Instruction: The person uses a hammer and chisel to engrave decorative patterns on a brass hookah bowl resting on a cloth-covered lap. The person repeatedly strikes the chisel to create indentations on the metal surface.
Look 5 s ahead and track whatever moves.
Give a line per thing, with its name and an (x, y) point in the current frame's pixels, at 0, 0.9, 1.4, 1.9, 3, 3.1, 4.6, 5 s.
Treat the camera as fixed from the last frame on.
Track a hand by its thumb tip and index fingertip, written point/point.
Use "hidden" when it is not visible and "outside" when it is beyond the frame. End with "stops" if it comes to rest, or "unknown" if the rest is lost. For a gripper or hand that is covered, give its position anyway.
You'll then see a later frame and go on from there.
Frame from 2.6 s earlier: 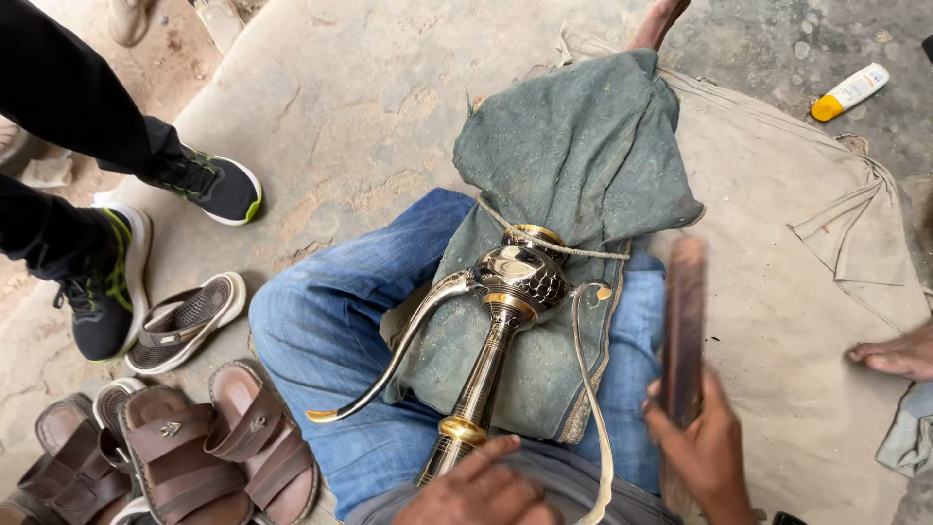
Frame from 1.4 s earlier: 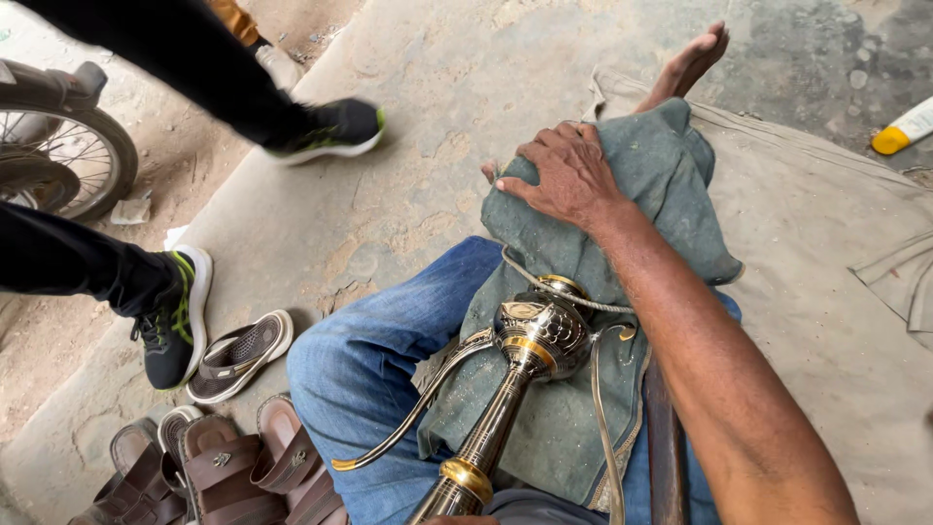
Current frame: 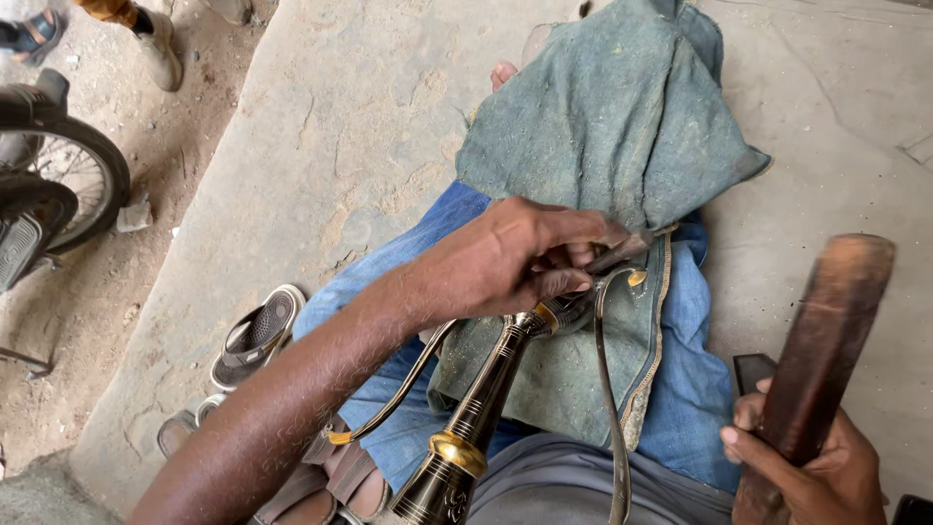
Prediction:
dark wooden mallet stick: (809, 372) (797, 311) (889, 412) (674, 125) (824, 318) (854, 379) (807, 336) (822, 321)
small steel chisel: (612, 255) (622, 271) (543, 245) (542, 239) (651, 289) (654, 296) (685, 257) (673, 239)
left hand: (594, 283)/(643, 235) (587, 287)/(633, 244) (559, 278)/(533, 251) (558, 279)/(541, 240) (604, 281)/(665, 269) (621, 272)/(677, 271) (655, 230)/(705, 237) (634, 235)/(690, 219)
right hand: (738, 432)/(763, 386) (740, 373)/(754, 363) (824, 321)/(851, 297) (777, 206)/(753, 149) (781, 367)/(798, 359) (764, 357)/(785, 356) (730, 343)/(748, 326) (740, 323)/(766, 328)

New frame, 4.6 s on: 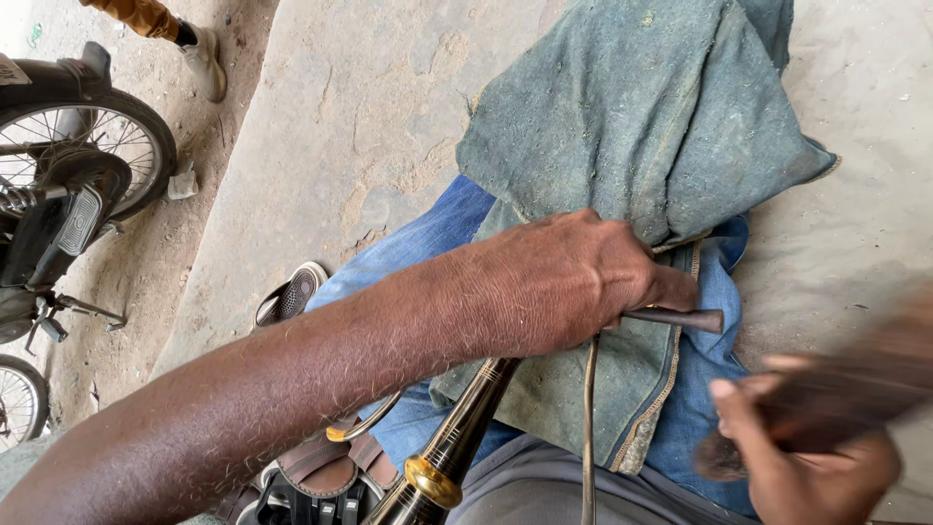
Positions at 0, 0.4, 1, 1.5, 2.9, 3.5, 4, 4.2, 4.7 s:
dark wooden mallet stick: (831, 397) (852, 381) (857, 235) (767, 196) outside (741, 207) (784, 205) outside (832, 408)
small steel chisel: (671, 316) (656, 297) (591, 284) (548, 276) (568, 264) (558, 262) (535, 282) (544, 216) (692, 307)
left hand: (636, 283)/(700, 291) (611, 288)/(679, 274) (581, 324)/(590, 274) (571, 315)/(535, 299) (573, 312)/(562, 248) (575, 307)/(557, 250) (568, 299)/(539, 270) (560, 270)/(548, 233) (656, 304)/(742, 290)
right hand: (736, 392)/(759, 376) (752, 368)/(783, 379) (815, 328)/(843, 307) (831, 289)/(854, 259) (902, 329)/(926, 313) (833, 274)/(801, 216) (866, 266)/(868, 237) (877, 310)/(885, 309) (706, 441)/(740, 426)

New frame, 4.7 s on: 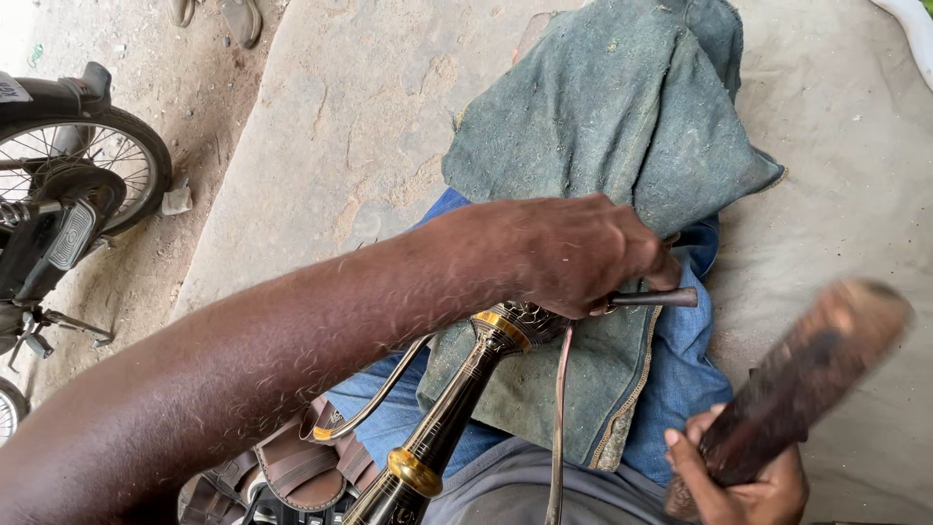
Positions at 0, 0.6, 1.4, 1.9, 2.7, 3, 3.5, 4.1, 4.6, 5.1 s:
dark wooden mallet stick: (787, 397) (746, 396) (791, 436) (786, 420) (749, 240) (810, 156) (865, 389) (759, 174) (705, 104) (795, 53)
small steel chisel: (649, 298) (645, 321) (643, 323) (634, 282) (585, 243) (574, 246) (586, 219) (586, 218) (542, 221) (519, 239)
left hand: (617, 296)/(692, 280) (609, 310)/(691, 325) (640, 289)/(650, 318) (600, 262)/(636, 269) (561, 283)/(592, 230) (552, 290)/(573, 233) (566, 261)/(586, 211) (569, 260)/(583, 210) (550, 268)/(540, 221) (543, 276)/(512, 268)
right hand: (675, 434)/(705, 417) (655, 427)/(692, 416) (658, 415)/(671, 419) (698, 412)/(710, 407) (764, 321)/(801, 275) (768, 307)/(796, 256) (801, 323)/(826, 283) (775, 275)/(770, 218) (772, 203)/(715, 130) (783, 163)/(734, 95)

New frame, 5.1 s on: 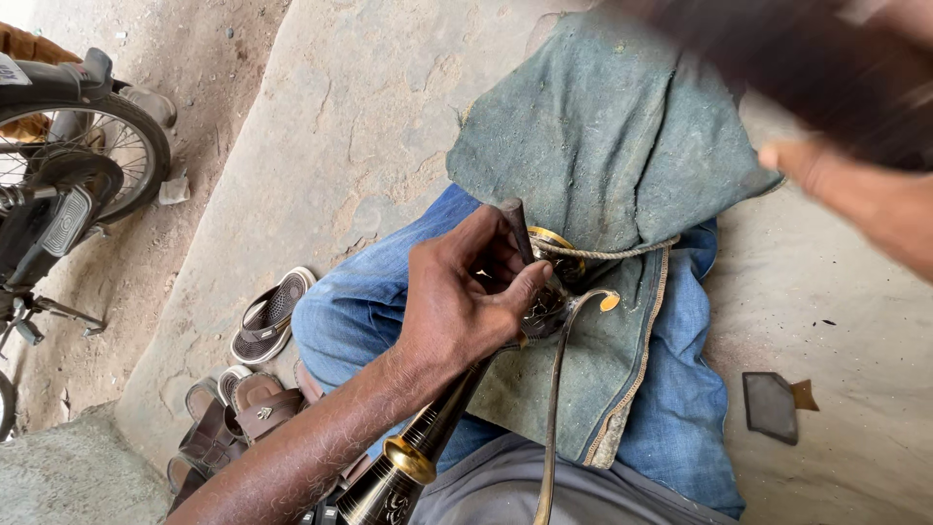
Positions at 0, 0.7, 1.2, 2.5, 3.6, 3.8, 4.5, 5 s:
dark wooden mallet stick: (795, 66) (893, 228) (913, 341) (791, 344) (783, 432) (814, 397) (656, 316) (634, 319)
small steel chisel: (520, 236) (399, 249) (499, 321) (549, 343) (511, 337) (477, 312) (463, 321) (475, 337)
left hand: (542, 274)/(513, 265) (436, 276)/(421, 261) (505, 356)/(501, 301) (528, 364)/(559, 325) (501, 362)/(520, 321) (477, 348)/(474, 295) (482, 348)/(467, 322) (484, 366)/(478, 336)
right hand: (779, 172)/(735, 104) (836, 313)/(851, 299) (791, 420)/(828, 372) (750, 447)/(772, 430) (696, 455)/(720, 443) (757, 468)/(779, 436) (808, 377)/(756, 304) (750, 374)/(713, 305)

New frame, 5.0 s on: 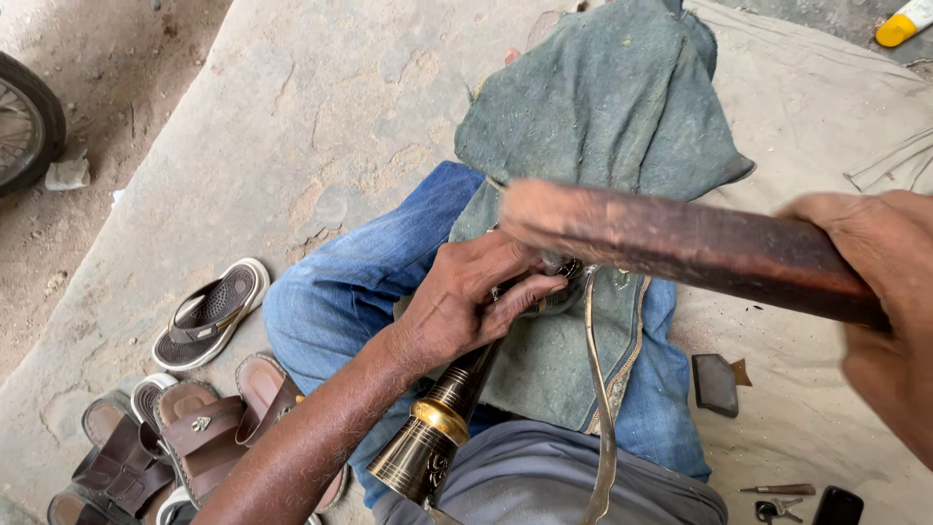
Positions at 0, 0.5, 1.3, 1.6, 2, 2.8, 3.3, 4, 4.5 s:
dark wooden mallet stick: (700, 245) (664, 255) (767, 336) (838, 283) (878, 193) (730, 279) (731, 313) (722, 363) (784, 385)
small steel chisel: (548, 264) hidden hidden hidden hidden (666, 230) (665, 263) (662, 300) (659, 304)
left hand: (556, 295)/(553, 262) (552, 296)/(538, 273) (548, 274)/(548, 260) (598, 262)/(586, 237) (591, 264)/(575, 230) (644, 259)/(675, 210) (641, 266)/(670, 252) (641, 262)/(682, 290) (625, 300)/(679, 301)
right hand: (818, 281)/(787, 218) (842, 300)/(781, 207) (709, 393)/(722, 361) (760, 365)/(772, 355) (778, 298)/(820, 312) (747, 349)/(776, 332) (713, 387)/(736, 376) (664, 398)/(692, 387) (689, 413)/(722, 399)

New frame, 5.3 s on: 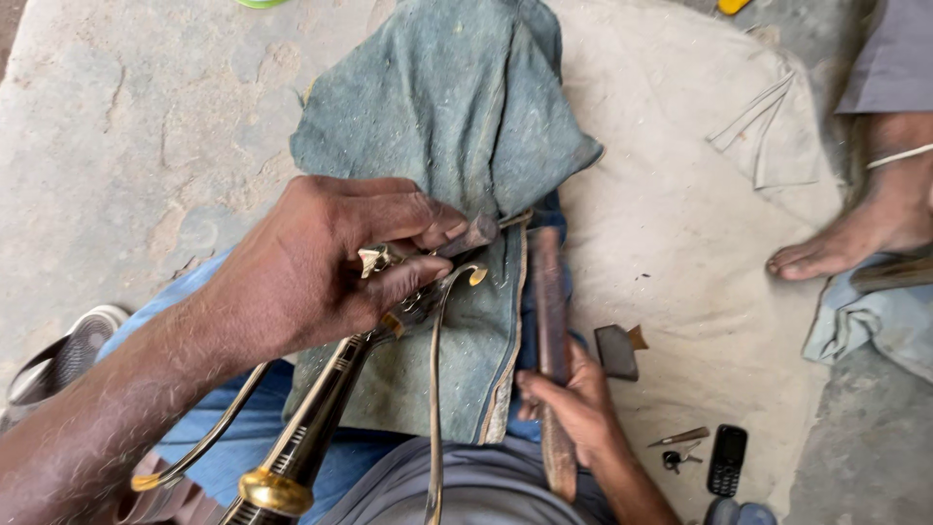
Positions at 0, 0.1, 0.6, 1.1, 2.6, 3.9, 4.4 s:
dark wooden mallet stick: (553, 357) (546, 357) (632, 310) (618, 332) (607, 252) (599, 150) (577, 273)
small steel chisel: (461, 242) (464, 238) (461, 207) (499, 212) (482, 211) (455, 187) (494, 231)
left hand: (440, 277)/(463, 231) (443, 276)/(467, 229) (442, 244)/(465, 205) (462, 242)/(510, 190) (460, 248)/(485, 208) (448, 224)/(446, 198) (456, 242)/(485, 220)
right hand: (525, 378)/(539, 327) (525, 375)/(552, 312) (601, 355)/(626, 304) (551, 373)/(569, 341) (573, 315)/(586, 299) (588, 256)/(589, 220) (577, 350)/(588, 325)

